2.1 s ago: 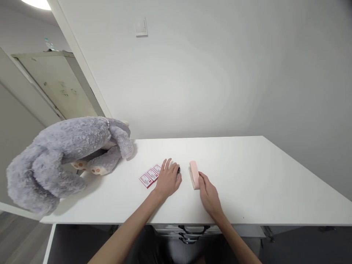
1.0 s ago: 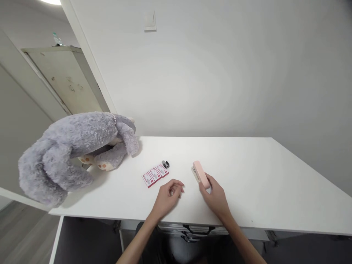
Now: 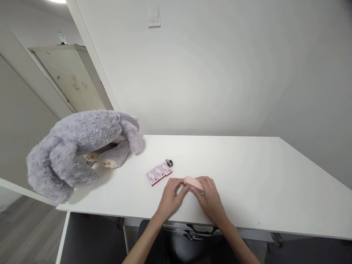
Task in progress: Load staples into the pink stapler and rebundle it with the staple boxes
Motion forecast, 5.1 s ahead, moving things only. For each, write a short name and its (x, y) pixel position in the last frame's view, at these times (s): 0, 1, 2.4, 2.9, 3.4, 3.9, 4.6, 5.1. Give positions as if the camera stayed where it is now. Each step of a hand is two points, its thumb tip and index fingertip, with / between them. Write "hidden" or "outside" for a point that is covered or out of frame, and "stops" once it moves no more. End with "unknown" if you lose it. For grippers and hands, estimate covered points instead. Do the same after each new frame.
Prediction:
pink stapler: (193, 183) (196, 186) (194, 187) (192, 191) (193, 188) (188, 168) (173, 156) (173, 156)
strip of staples: hidden hidden hidden (182, 189) (164, 181) (166, 185) (165, 185) (169, 185)
left hand: (189, 187)/(190, 183) (194, 193)/(193, 191) (189, 196)/(194, 197) (181, 189)/(181, 188) (166, 178)/(165, 182) (168, 176)/(167, 186) (168, 177)/(166, 186) (165, 174)/(172, 181)
right hand: (194, 187)/(193, 182) (199, 186)/(196, 183) (195, 191)/(190, 185) (193, 192)/(190, 188) (192, 190)/(192, 185) (191, 173)/(192, 160) (184, 162)/(185, 157) (176, 186)/(176, 178)

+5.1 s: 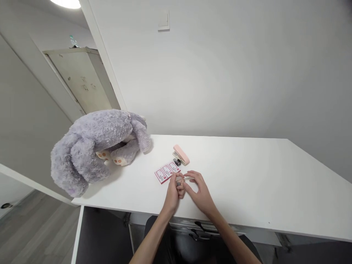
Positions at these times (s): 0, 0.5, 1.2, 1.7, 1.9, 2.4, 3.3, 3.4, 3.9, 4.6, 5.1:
red and white staple box: (174, 168) (174, 168) (175, 167) (177, 171) (178, 171) (199, 186) (194, 181) (194, 182) (199, 182) (199, 185) (196, 184)
strip of staples: (179, 181) hidden hidden hidden hidden (202, 189) (214, 191) (210, 190) (210, 184) (207, 191) hidden
right hand: (186, 183)/(185, 175) (184, 187)/(183, 187) (204, 191)/(204, 194) (202, 193)/(202, 195) (202, 193)/(201, 195) (205, 191)/(204, 192) (211, 188)/(208, 192) (212, 186)/(209, 189) (213, 185)/(210, 187) (211, 185)/(207, 185) (205, 189)/(205, 195)

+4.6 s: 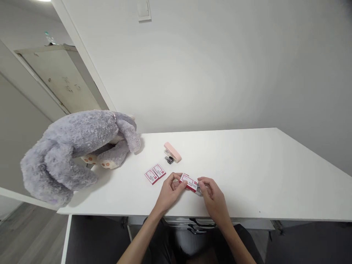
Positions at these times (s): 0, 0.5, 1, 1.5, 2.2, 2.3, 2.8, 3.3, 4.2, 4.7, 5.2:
red and white staple box: (190, 183) (186, 183) (188, 183) (186, 181) (189, 181) (190, 183) (184, 178) (166, 164) stops
left hand: (187, 182)/(181, 183) (183, 177)/(181, 178) (185, 178)/(181, 178) (182, 176)/(180, 171) (192, 190)/(191, 172) (193, 197)/(191, 172) (189, 187)/(182, 170) (171, 170)/(163, 157) (177, 186)/(167, 193) (174, 184)/(165, 191) (173, 184)/(165, 191)
right hand: (201, 182)/(198, 183) (195, 187)/(196, 193) (193, 188)/(196, 192) (193, 187)/(195, 185) (193, 188)/(196, 185) (193, 188)/(195, 185) (198, 185)/(196, 182) (197, 185)/(194, 183) (214, 179)/(212, 184) stops

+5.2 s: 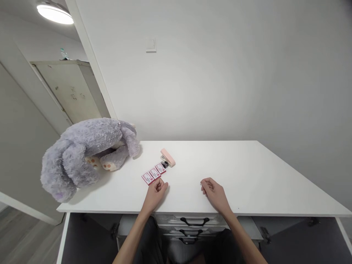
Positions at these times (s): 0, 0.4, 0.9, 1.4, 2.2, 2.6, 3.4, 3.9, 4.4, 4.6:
right hand: (202, 181)/(201, 186) (202, 182)/(202, 187) (202, 182)/(202, 188) (202, 182)/(202, 188) (203, 182)/(203, 188) (204, 182)/(203, 188) (203, 182)/(204, 190) (202, 184)/(204, 191) (191, 180)/(191, 184) (181, 178)/(181, 176)

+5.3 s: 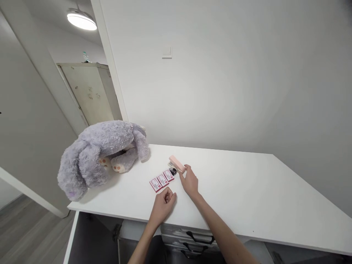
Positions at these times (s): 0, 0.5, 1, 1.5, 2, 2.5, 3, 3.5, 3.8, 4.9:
pink stapler: (177, 164) (193, 167) (195, 192) (198, 193) (198, 195) (202, 193) (207, 193) (214, 195) stops
left hand: (176, 193)/(170, 200) (176, 194)/(169, 200) (179, 194)/(176, 195) (192, 196)/(187, 200) (194, 200)/(185, 204) (199, 200)/(196, 198) (197, 200)/(193, 196) (192, 198)/(193, 191) (191, 198)/(192, 186) (171, 179)/(169, 166)
right hand: (182, 172)/(184, 166) (198, 175)/(200, 169) (206, 199)/(203, 189) (194, 198)/(195, 188) (196, 198)/(196, 192) (202, 193)/(200, 188) (213, 186)/(209, 182) (226, 195)/(228, 187) (224, 195)/(225, 189) (237, 189)/(232, 187)

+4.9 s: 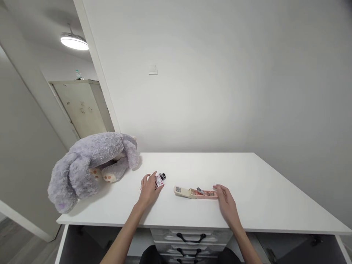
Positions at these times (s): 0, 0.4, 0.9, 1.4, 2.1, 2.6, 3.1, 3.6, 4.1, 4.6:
red and white staple box: (159, 181) (163, 190) (169, 196) (174, 201) (172, 199) stops
left hand: (161, 185)/(158, 173) (165, 194)/(157, 185) (172, 202)/(162, 189) (171, 203)/(167, 196) (169, 198)/(166, 196) (169, 197)/(166, 195) (167, 196)/(164, 193) (167, 198)/(164, 193) stops
right hand: (219, 188)/(216, 187) (224, 191)/(222, 190) (177, 200)/(175, 204) (178, 198)/(174, 200) (181, 197)/(178, 196) (177, 206)/(178, 197) (179, 203)/(177, 198) (181, 204)/(178, 200) (180, 203)/(179, 203) (179, 202)/(179, 204)

